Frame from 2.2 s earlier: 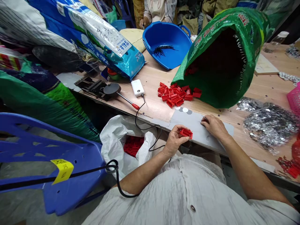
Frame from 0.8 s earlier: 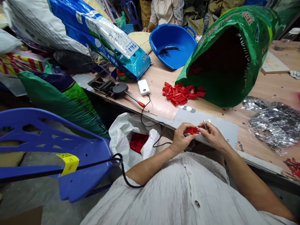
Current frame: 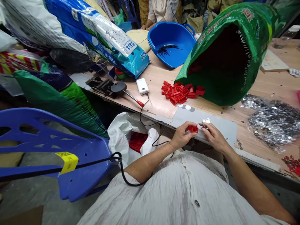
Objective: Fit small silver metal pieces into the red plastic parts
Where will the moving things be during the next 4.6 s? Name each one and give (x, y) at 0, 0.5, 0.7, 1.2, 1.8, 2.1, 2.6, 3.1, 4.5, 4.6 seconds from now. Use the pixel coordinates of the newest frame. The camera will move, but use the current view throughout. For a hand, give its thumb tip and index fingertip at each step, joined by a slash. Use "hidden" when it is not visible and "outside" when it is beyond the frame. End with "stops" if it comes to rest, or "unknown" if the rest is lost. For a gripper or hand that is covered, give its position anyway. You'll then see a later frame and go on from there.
red plastic part: (193, 129) (193, 128) (193, 128) (193, 128) (193, 128) (193, 128) (193, 128) (193, 129) (186, 130) (175, 130)
thin metal pick tool: (205, 126) (203, 133) (203, 133) (203, 133) (202, 132) (201, 132) (201, 132) (201, 132) hidden hidden
left hand: (198, 134)/(196, 127) (194, 133)/(200, 127) (194, 133)/(199, 127) (195, 133)/(199, 127) (194, 132)/(198, 127) (194, 133)/(199, 128) (194, 133)/(198, 127) (195, 133)/(199, 127) (184, 126)/(182, 130) (174, 127)/(171, 129)
right hand: (202, 129)/(199, 126) (203, 134)/(198, 133) (202, 134)/(198, 133) (202, 133)/(198, 133) (201, 133)/(198, 134) (201, 132)/(198, 134) (201, 133)/(199, 136) (201, 133)/(200, 136) (201, 129)/(194, 126) (202, 126)/(195, 123)

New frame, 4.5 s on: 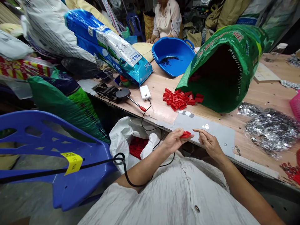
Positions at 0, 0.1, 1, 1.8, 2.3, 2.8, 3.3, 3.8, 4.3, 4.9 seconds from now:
red plastic part: (186, 134) (175, 134) hidden hidden hidden hidden hidden hidden hidden hidden
red plastic part: hidden hidden hidden (194, 137) (196, 137) (194, 138) (196, 141) (196, 141) (197, 143) (195, 144)
thin metal pick tool: hidden hidden hidden hidden hidden (242, 140) (210, 142) (212, 138) (205, 138) (206, 138)
small silver metal piece: hidden hidden hidden hidden hidden (231, 141) (202, 140) hidden hidden hidden
left hand: (184, 130)/(182, 134) (175, 130)/(172, 133) (159, 136)/(160, 134) (195, 133)/(194, 130) (197, 138)/(198, 131) (201, 146)/(197, 135) (202, 146)/(201, 137) (201, 147)/(200, 138) (203, 147)/(203, 140) (200, 151)/(199, 141)
right hand: (200, 133)/(194, 131) (201, 131)/(195, 128) (191, 104)/(191, 103) (214, 139)/(212, 138) (238, 145)/(236, 145) (234, 142)/(234, 142) (204, 141)/(202, 141) (204, 140)/(203, 140) (199, 141)/(203, 142) (200, 143)/(202, 140)

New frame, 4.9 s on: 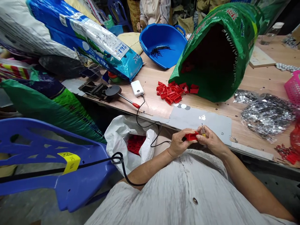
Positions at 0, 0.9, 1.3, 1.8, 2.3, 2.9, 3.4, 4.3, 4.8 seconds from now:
red plastic part: (192, 136) (184, 125) (185, 124) (188, 125) (189, 126) (189, 126) (189, 125) (186, 126) (188, 129)
thin metal pick tool: (203, 130) (202, 125) (202, 123) (200, 129) (204, 129) (200, 126) (198, 129) (200, 127) hidden
small silver metal piece: hidden (199, 116) (192, 123) (192, 130) hidden hidden hidden hidden hidden
left hand: (197, 143)/(195, 133) (187, 129)/(183, 119) (187, 126)/(185, 117) (191, 129)/(189, 119) (193, 131)/(190, 122) (194, 132)/(190, 123) (192, 130)/(195, 123) (191, 131)/(191, 124) (186, 124)/(185, 128)
right hand: (197, 135)/(199, 132) (200, 117)/(201, 117) (195, 124)/(193, 123) (194, 132)/(192, 132) (199, 131)/(196, 125) (201, 128)/(195, 124) (198, 131)/(194, 130) (200, 129)/(196, 127) (195, 133)/(190, 125)

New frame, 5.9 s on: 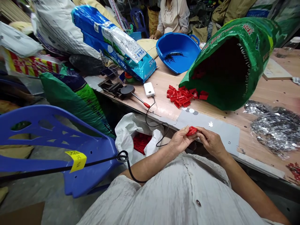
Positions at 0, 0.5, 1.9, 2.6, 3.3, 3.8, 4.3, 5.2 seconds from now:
red plastic part: (192, 131) (185, 129) hidden hidden hidden hidden hidden hidden
pile of red plastic parts: (181, 96) (181, 96) (182, 99) (189, 106) (187, 109) (185, 108) (184, 104) (183, 105)
left hand: (189, 126)/(192, 128) (183, 125)/(182, 128) (183, 95)/(180, 93) (200, 97)/(199, 88) (202, 103)/(198, 98) (189, 101)/(194, 94) (193, 115)/(194, 108) (204, 117)/(199, 112)
right hand: (198, 134)/(193, 128) (199, 130)/(194, 123) (203, 134)/(199, 130) (203, 134)/(200, 131) (203, 134)/(199, 131) (204, 134)/(200, 131) (265, 150)/(263, 148) unknown

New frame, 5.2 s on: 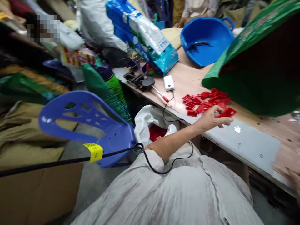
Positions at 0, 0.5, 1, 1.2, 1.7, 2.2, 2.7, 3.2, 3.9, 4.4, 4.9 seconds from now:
red plastic part: (227, 113) (215, 130) (212, 128) (215, 130) (222, 134) (223, 137) (223, 140) (224, 143) (217, 133) (216, 131) (221, 131)
thin metal pick tool: hidden hidden hidden (253, 148) (255, 145) (241, 146) (241, 145) (242, 143) hidden hidden (244, 134)
small silver metal piece: hidden hidden hidden (237, 144) (236, 139) (230, 141) hidden hidden hidden hidden hidden
small silver metal piece: hidden hidden hidden hidden hidden hidden hidden hidden hidden (238, 127) (233, 135)
left hand: (233, 120)/(226, 113) (219, 127)/(224, 124) (214, 123)/(218, 122) (217, 125)/(219, 122) (226, 138)/(216, 127) (228, 147)/(227, 133) (232, 150)/(231, 136) (232, 153)/(233, 141) (222, 138)/(218, 128) (220, 133)/(217, 124) (225, 132)/(223, 122)

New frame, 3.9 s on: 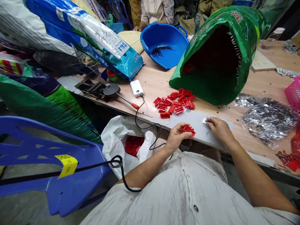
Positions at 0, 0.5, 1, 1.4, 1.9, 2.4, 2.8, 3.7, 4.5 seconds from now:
thin metal pick tool: hidden hidden (208, 126) (207, 128) (204, 129) (200, 133) (199, 134) (198, 133) (197, 132)
small silver metal piece: hidden (206, 120) (201, 128) (197, 132) hidden hidden hidden hidden hidden
left hand: (193, 134)/(189, 126) (190, 130)/(188, 122) (193, 129)/(192, 119) (195, 130)/(195, 120) (197, 137)/(194, 126) (193, 135)/(195, 126) (193, 135)/(195, 127) stops
right hand: (208, 123)/(206, 123) (207, 121)/(207, 121) (202, 128)/(202, 130) (200, 135)/(197, 135) (203, 134)/(200, 127) (200, 135)/(196, 134) (199, 135)/(195, 134) (198, 134)/(194, 133) (198, 134)/(194, 131)

